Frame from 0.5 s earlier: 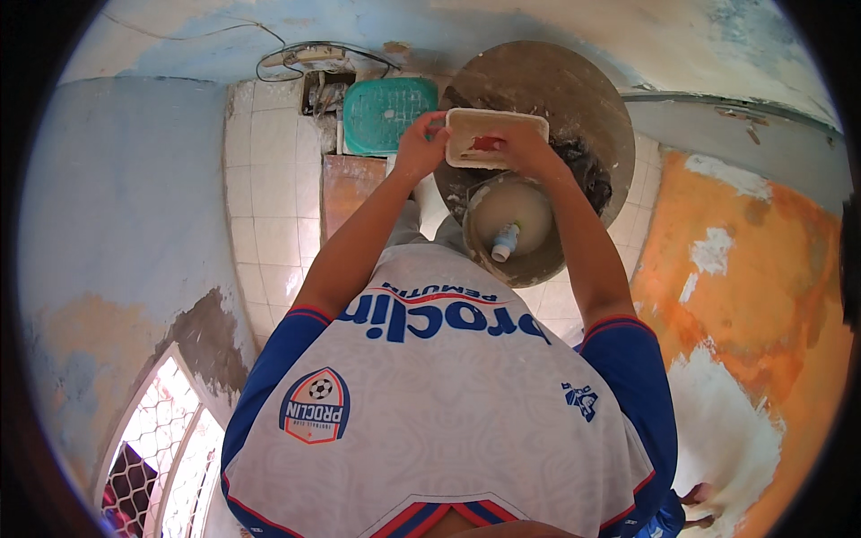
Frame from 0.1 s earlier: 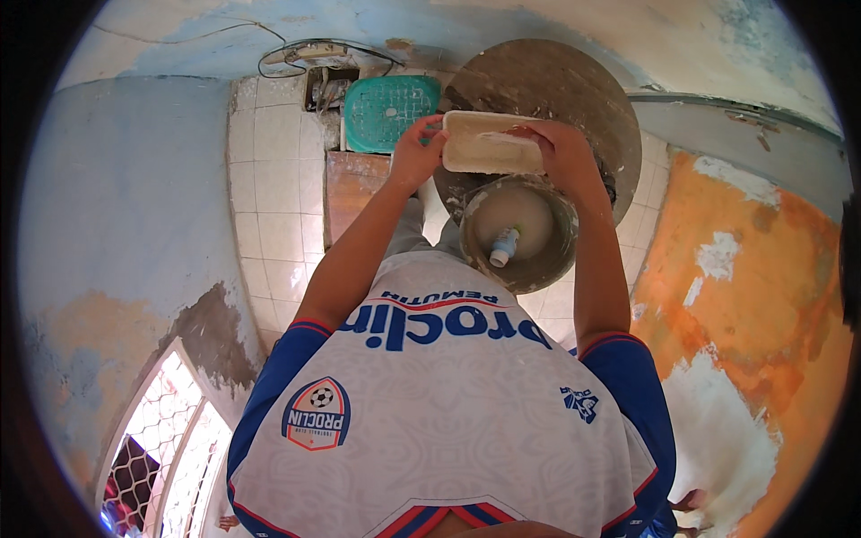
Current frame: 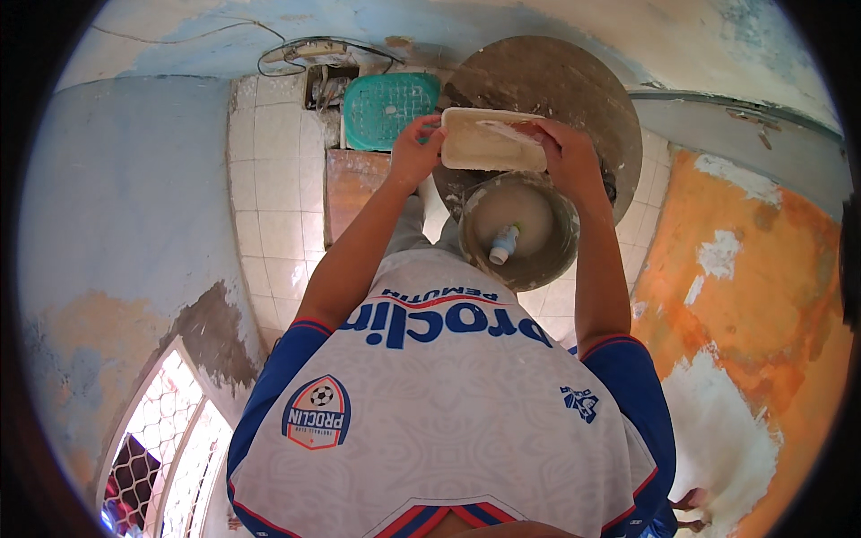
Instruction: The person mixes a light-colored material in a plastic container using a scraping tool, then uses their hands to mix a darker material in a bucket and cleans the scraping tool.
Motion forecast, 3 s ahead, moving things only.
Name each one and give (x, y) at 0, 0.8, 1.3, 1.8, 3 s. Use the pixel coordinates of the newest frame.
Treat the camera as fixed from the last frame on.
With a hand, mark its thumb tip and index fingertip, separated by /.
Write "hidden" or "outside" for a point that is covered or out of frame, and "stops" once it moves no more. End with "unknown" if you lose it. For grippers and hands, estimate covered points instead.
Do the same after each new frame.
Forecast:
cream rectangular plastic container: (495, 140) (494, 121) (496, 119) (497, 120) (498, 125)
red plaster-coated scraper: (511, 132) (541, 151) (535, 157) (524, 159) (513, 150)
left hand: (445, 131)/(441, 122) (449, 100)/(443, 104) (453, 95)/(444, 99) (454, 98)/(445, 101) (457, 105)/(449, 107)
right hand: (544, 135)/(533, 120) (554, 163)/(559, 156) (539, 177)/(551, 170) (528, 180)/(542, 172) (517, 161)/(528, 160)

